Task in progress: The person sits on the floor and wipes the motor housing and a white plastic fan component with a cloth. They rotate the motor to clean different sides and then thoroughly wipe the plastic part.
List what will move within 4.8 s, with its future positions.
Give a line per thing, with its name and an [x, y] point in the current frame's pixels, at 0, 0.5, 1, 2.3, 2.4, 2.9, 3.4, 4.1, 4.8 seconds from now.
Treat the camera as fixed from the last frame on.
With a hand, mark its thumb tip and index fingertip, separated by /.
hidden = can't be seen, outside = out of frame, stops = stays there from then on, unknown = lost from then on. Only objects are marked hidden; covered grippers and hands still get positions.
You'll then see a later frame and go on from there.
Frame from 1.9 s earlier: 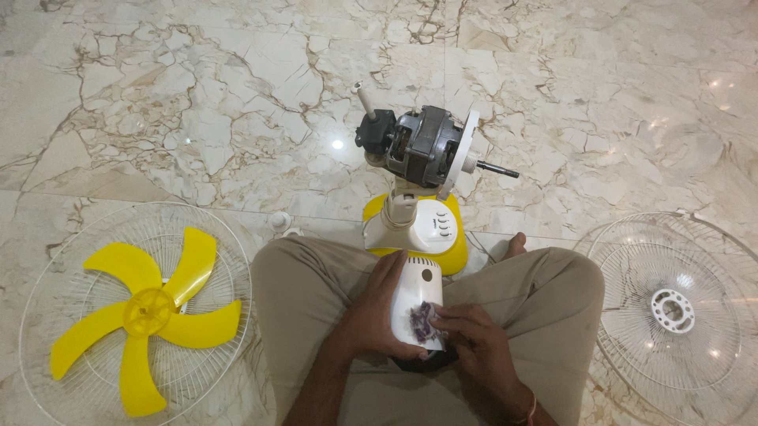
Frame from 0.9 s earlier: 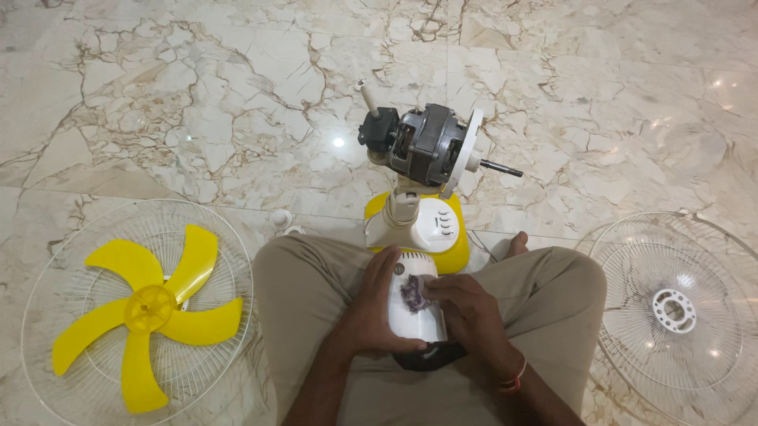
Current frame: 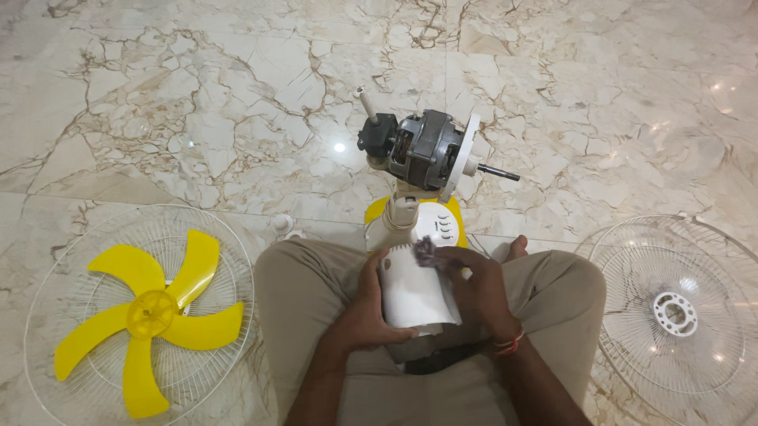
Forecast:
small purple-grey checked cloth: [428, 253] [426, 295] [482, 280] [471, 337] [477, 277] [412, 272] [465, 251] [431, 288] [427, 255]
left hand: [415, 336]/[382, 250] [426, 337]/[393, 259] [420, 334]/[387, 248] [429, 339]/[408, 263] [425, 327]/[405, 258] [414, 306]/[407, 253] [396, 305]/[406, 257] [387, 312]/[406, 259] [398, 298]/[401, 271]
right hand: [447, 267]/[444, 250] [452, 306]/[442, 295] [497, 286]/[492, 278] [484, 324]/[477, 315] [488, 286]/[485, 273] [438, 285]/[429, 269] [478, 261]/[474, 250] [460, 306]/[442, 286] [450, 278]/[437, 252]

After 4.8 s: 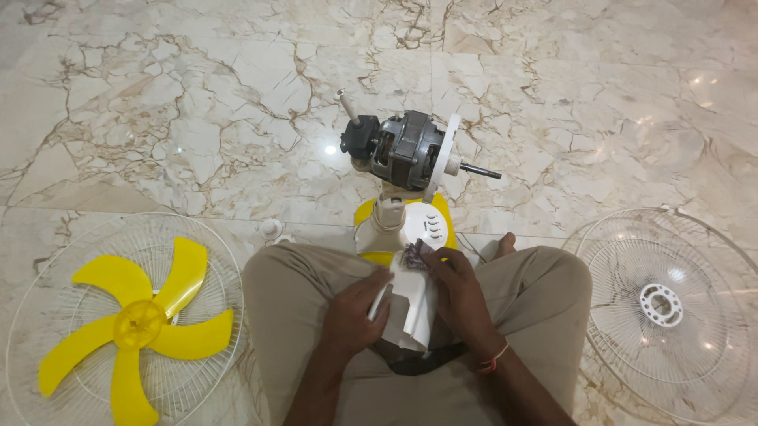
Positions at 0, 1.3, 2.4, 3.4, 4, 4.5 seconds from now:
white plastic motor cover: [406, 301] [406, 305] [414, 297] [434, 279] [432, 285] [428, 285]
small purple-grey checked cloth: [416, 257] [407, 289] [430, 280] [494, 275] [484, 293] [476, 306]
left hand: [388, 300]/[390, 273] [395, 293]/[398, 271] [396, 300]/[386, 258] [403, 270]/[406, 260] [413, 276]/[403, 262] [402, 270]/[401, 260]
right hand: [439, 279]/[425, 254] [436, 315]/[413, 290] [455, 301]/[436, 282] [511, 294]/[506, 278] [439, 317]/[432, 295] [497, 315]/[492, 309]

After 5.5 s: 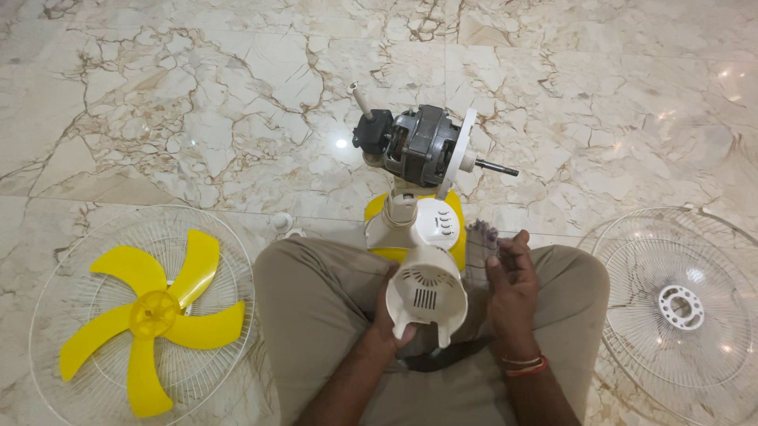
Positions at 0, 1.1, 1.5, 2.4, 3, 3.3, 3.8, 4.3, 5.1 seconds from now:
white plastic motor cover: [426, 297] [431, 262] [444, 271] [442, 298] [452, 312] [451, 303] [436, 304] [454, 313] [426, 289]
small purple-grey checked cloth: [481, 250] [480, 252] [530, 267] hidden hidden hidden [550, 295] hidden hidden
left hand: [399, 261]/[430, 259] [381, 252]/[421, 248] [391, 259]/[426, 252] [408, 272]/[427, 246] [427, 288]/[435, 262] [415, 278]/[428, 252] [384, 267]/[422, 247] [419, 291]/[431, 262] [390, 271]/[398, 243]
right hand: [491, 261]/[498, 244] [478, 273]/[477, 254] [517, 280]/[539, 257] [465, 312]/[464, 301] [422, 300]/[418, 286] [446, 301]/[442, 289] [564, 308]/[562, 289] [421, 320]/[419, 309] [447, 283]/[470, 289]

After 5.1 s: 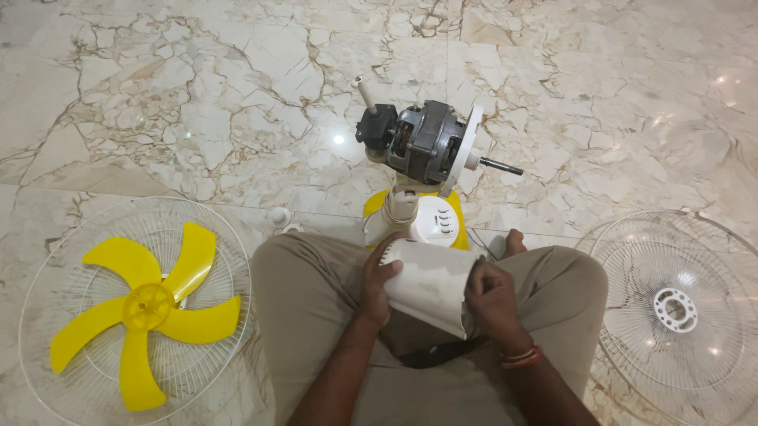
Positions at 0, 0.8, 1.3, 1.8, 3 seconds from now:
white plastic motor cover: [431, 285] [423, 300] [429, 305] [443, 299] [453, 287]
small purple-grey checked cloth: hidden [509, 241] [535, 245] hidden [403, 269]
left hand: [396, 266]/[404, 238] [369, 262]/[409, 236] [377, 274]/[413, 239] [409, 287]/[418, 239] [430, 302]/[407, 240]
right hand: [453, 279]/[476, 286] [515, 250]/[517, 236] [518, 251]/[558, 236] [441, 322]/[442, 292] [404, 319]/[409, 261]

